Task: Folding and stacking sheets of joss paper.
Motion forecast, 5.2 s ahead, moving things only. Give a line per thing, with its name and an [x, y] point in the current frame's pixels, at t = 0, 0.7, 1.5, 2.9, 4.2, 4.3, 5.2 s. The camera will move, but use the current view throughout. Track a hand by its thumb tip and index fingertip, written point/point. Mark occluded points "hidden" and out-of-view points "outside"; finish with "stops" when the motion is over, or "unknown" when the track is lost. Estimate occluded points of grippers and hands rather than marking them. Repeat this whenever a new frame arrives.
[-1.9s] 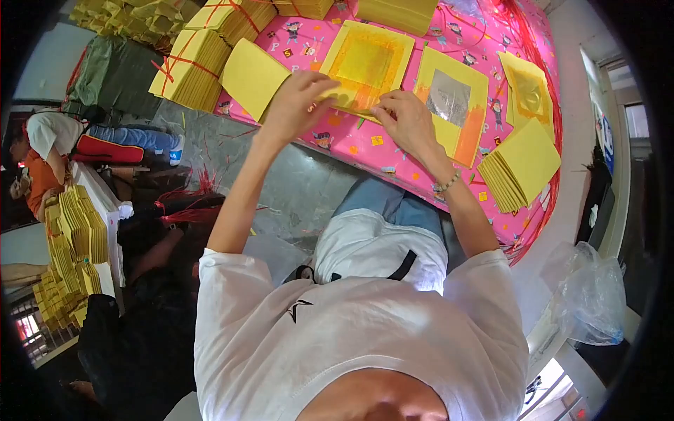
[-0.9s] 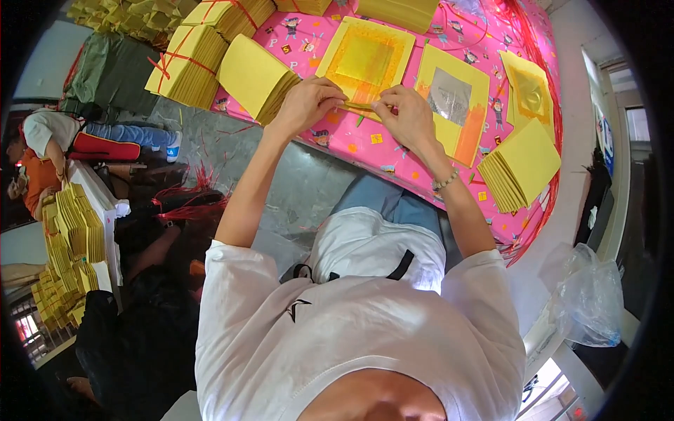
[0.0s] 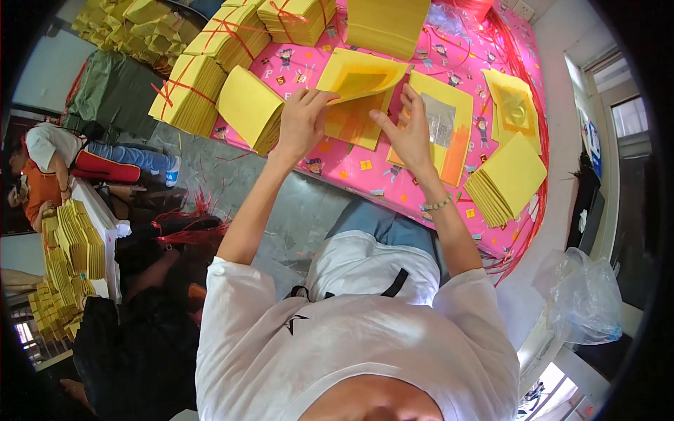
yellow gold-foil joss paper sheets: [364, 82] [375, 110] [384, 113] [389, 126] [375, 132] [376, 134] [361, 145]
left hand: [325, 111]/[334, 98] [344, 109]/[332, 91] [349, 102]/[367, 119] [368, 119]/[368, 108] [358, 118]/[358, 101] [359, 119]/[359, 104] [344, 129]/[347, 113]
right hand: [372, 115]/[404, 84] [373, 132]/[377, 109] [401, 115]/[392, 106] [395, 131]/[392, 118] [403, 105]/[392, 104] [410, 102]/[399, 101] [385, 147]/[376, 149]

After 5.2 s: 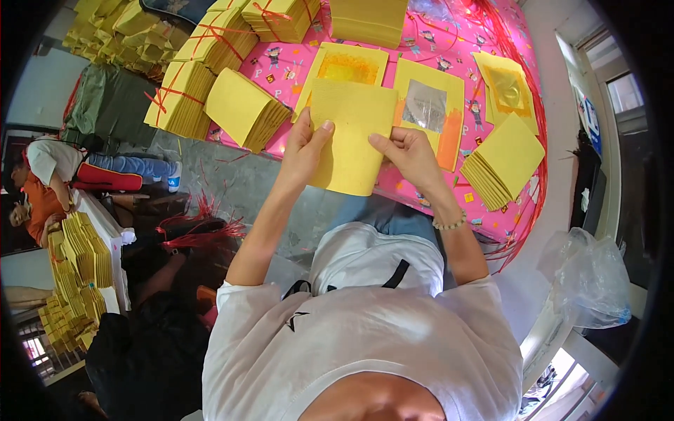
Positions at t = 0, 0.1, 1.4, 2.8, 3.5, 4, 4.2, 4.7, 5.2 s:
yellow gold-foil joss paper sheets: [350, 136] [347, 135] [277, 117] [239, 103] [240, 105] [246, 107] [245, 106] [239, 104] [239, 104]
left hand: [331, 121]/[334, 105] [328, 121]/[330, 104] [266, 117]/[264, 106] [234, 104]/[223, 106] [252, 104]/[258, 77] [265, 99]/[261, 79] [264, 100]/[258, 78] [251, 97]/[240, 79] [240, 95]/[231, 78]
right hand: [373, 136]/[366, 139] [369, 136]/[364, 138] [330, 131]/[329, 131] [270, 96]/[280, 91] [270, 100]/[281, 92] [303, 85]/[313, 82] [342, 103]/[350, 97] [357, 140]/[360, 125] [356, 133]/[361, 129]

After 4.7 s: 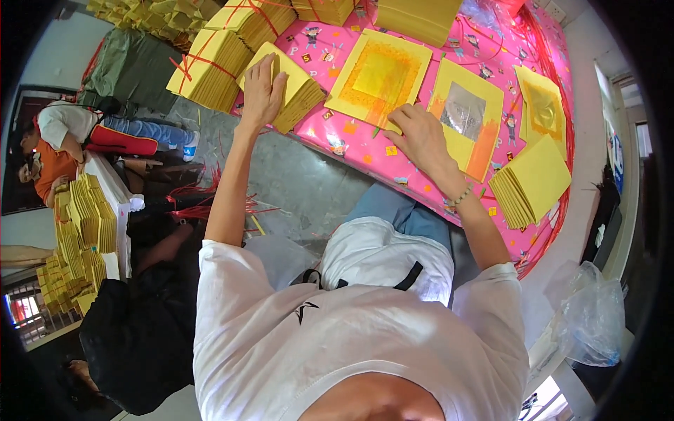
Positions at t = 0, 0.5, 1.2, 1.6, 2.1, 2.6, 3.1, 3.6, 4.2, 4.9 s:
yellow gold-foil joss paper sheets: [381, 77] [381, 77] [383, 76] [383, 75] [391, 62] [394, 88] [396, 93] [398, 95] [398, 95] [403, 103]
left hand: [284, 75]/[274, 55] [273, 71]/[265, 52] [353, 115]/[357, 104] [356, 116]/[360, 102] [354, 92]/[366, 80] [370, 100]/[377, 91] [377, 90]/[367, 72] [374, 74]/[384, 79] [376, 80]/[386, 78] [384, 97]/[382, 79]
right hand: [390, 134]/[395, 120] [391, 127]/[396, 124] [392, 119]/[399, 118] [394, 116]/[401, 117] [404, 100]/[427, 76] [397, 110]/[405, 82] [408, 99]/[405, 85] [413, 91]/[405, 87] [411, 94]/[406, 85] [413, 107]/[413, 90]

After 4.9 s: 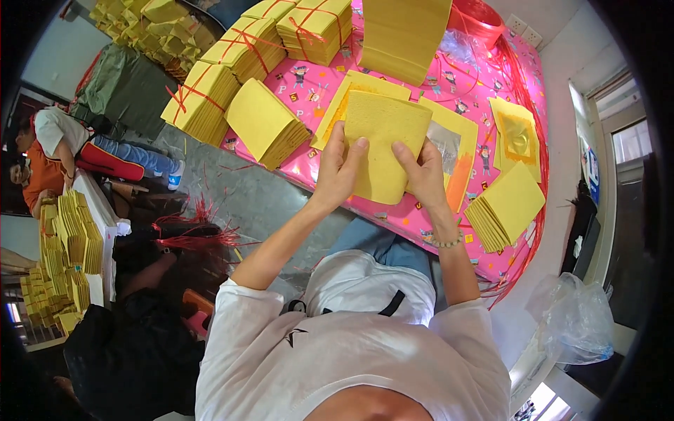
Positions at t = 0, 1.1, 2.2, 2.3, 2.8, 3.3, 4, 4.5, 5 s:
yellow gold-foil joss paper sheets: [383, 144] [375, 149] [372, 164] [370, 163] [365, 156] [354, 145] [335, 182] [253, 132] [252, 116]
left hand: [366, 139]/[365, 121] [362, 129]/[362, 121] [353, 140]/[355, 122] [351, 136]/[353, 120] [341, 131]/[342, 113] [330, 130]/[329, 112] [329, 169]/[325, 148] [252, 124]/[252, 113] [243, 112]/[244, 113]
right hand: [392, 148]/[393, 131] [389, 124]/[381, 125] [386, 153]/[380, 158] [382, 154]/[378, 160] [375, 166]/[371, 168] [374, 179]/[371, 178] [373, 166]/[371, 173] [295, 114]/[300, 117] [269, 93]/[279, 92]

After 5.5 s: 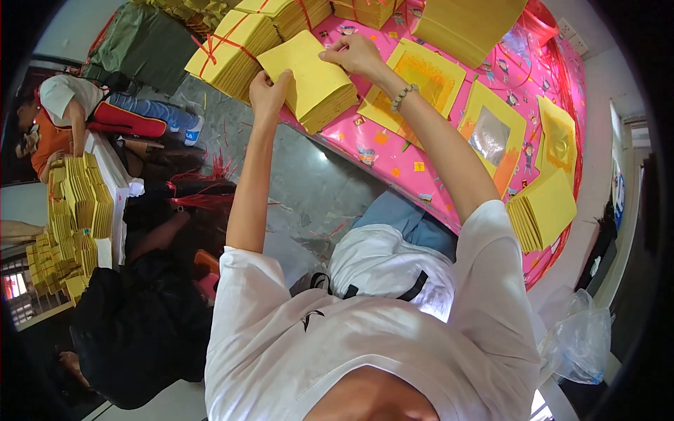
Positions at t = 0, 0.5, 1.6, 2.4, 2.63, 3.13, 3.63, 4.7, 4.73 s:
yellow gold-foil joss paper sheets: [417, 88] [417, 88] [417, 88] [427, 95] stops
left hand: [289, 72]/[283, 72] [291, 73]/[282, 71] [289, 76]/[306, 54] [279, 66]/[284, 49] [342, 87]/[350, 69] [386, 128]/[395, 110] [388, 124]/[390, 112] stops
right hand: [319, 57]/[332, 57] [323, 60]/[333, 57] [420, 143]/[427, 130] [425, 134]/[429, 133] [427, 132]/[431, 131] [422, 136]/[429, 135] stops

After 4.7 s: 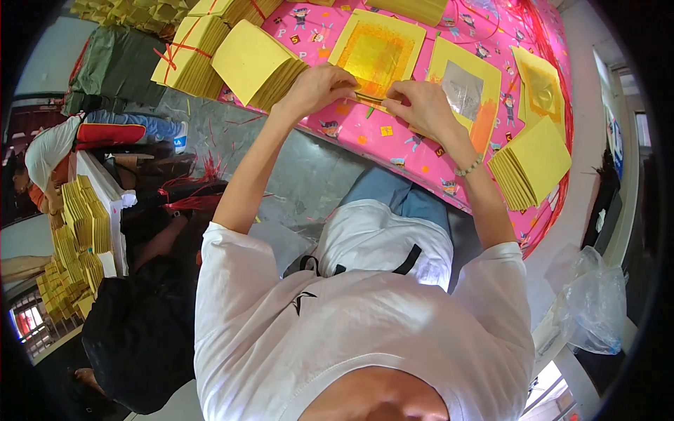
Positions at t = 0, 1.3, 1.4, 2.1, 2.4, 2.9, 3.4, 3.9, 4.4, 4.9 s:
yellow gold-foil joss paper sheets: [376, 56] [386, 64] [386, 66] [397, 82] [397, 88] [397, 91] [398, 87] [410, 93] [401, 98] [396, 118]
left hand: [350, 93]/[350, 83] [350, 77]/[358, 68] [353, 81]/[361, 72] [384, 89]/[379, 64] [390, 71]/[392, 69] [387, 68]/[390, 70] [384, 69]/[386, 67] [391, 83]/[391, 67] [383, 84]/[382, 69] [379, 102]/[380, 87]
right hand: [389, 105]/[397, 97] [390, 91]/[421, 37] [389, 94]/[415, 40] [395, 102]/[402, 77] [406, 90]/[404, 73] [410, 85]/[404, 74] [405, 88]/[403, 71] [408, 110]/[419, 76] [418, 92]/[411, 83] [437, 85]/[427, 82]

